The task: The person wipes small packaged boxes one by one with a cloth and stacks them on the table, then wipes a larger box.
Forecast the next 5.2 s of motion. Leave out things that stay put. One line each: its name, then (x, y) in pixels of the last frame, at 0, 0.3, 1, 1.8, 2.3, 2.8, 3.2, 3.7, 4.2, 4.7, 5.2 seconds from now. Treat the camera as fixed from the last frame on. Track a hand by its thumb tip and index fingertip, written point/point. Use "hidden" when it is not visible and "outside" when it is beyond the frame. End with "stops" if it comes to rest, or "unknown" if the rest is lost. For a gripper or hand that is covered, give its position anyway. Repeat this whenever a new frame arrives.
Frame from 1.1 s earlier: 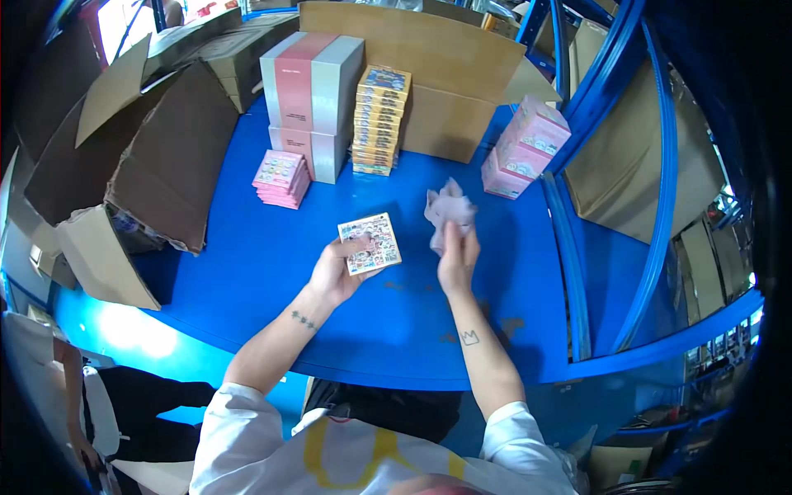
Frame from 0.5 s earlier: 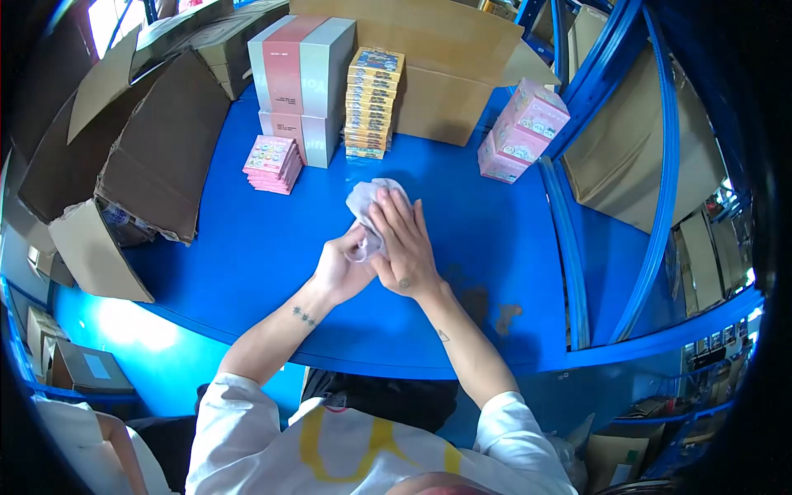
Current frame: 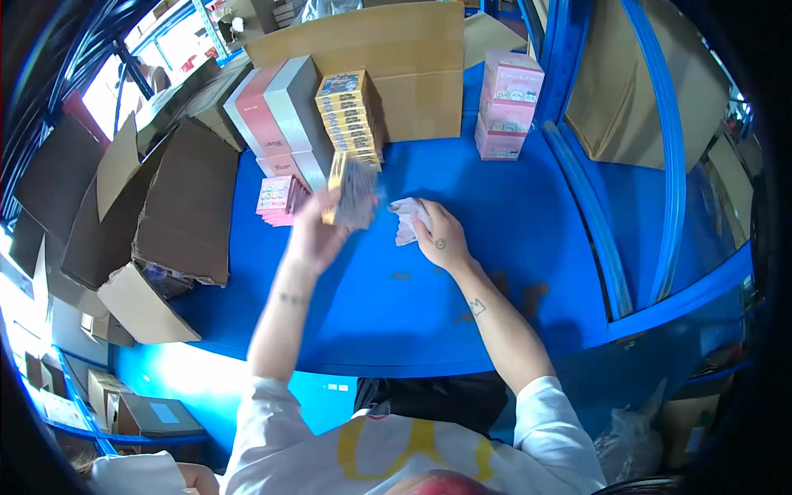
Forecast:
small yellow patterned box: (351, 192) (342, 72) (343, 87) (338, 77) stops
pale lilac cloth: (407, 219) (403, 225) (399, 226) (392, 229) (387, 231) (396, 229) (403, 227) (445, 188) (366, 238) (378, 226) (386, 232)
pink cube box: (514, 78) (514, 78) (514, 78) (514, 78) (514, 78) (519, 79) (513, 73) (382, 228) (383, 231) (388, 238) (390, 239)
left hand: (334, 189)/(352, 173) (365, 65)/(335, 60) (359, 83)/(346, 65) (522, 85)/(489, 44) (539, 92)/(502, 54) (520, 90)/(503, 56) (513, 86)/(500, 37) (374, 249)/(336, 189) (393, 264)/(354, 203) stops
right hand: (416, 220)/(417, 198) (409, 228)/(407, 212) (407, 233)/(404, 214) (403, 237)/(404, 219) (405, 232)/(400, 216) (400, 240)/(399, 225) (415, 235)/(412, 219) (454, 189)/(442, 181) (373, 251)/(370, 214) (379, 253)/(363, 224) (397, 252)/(381, 225)

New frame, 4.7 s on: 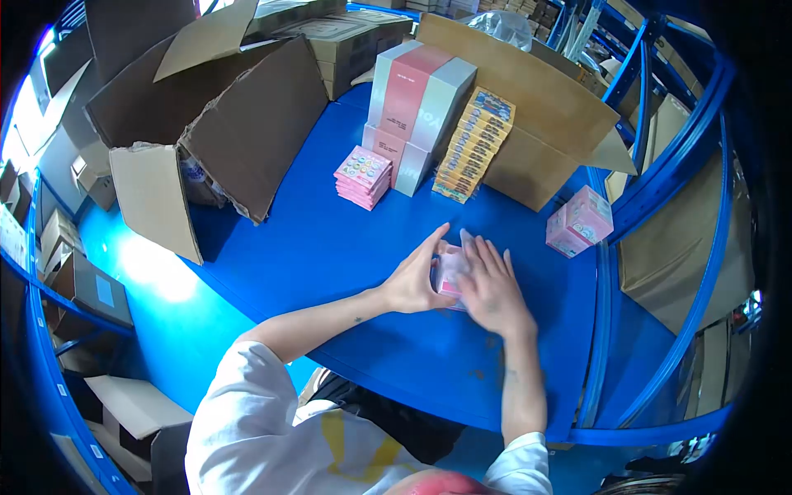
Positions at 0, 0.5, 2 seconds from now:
right hand: (447, 286)/(447, 253) (463, 293)/(462, 262) (448, 270)/(468, 248)

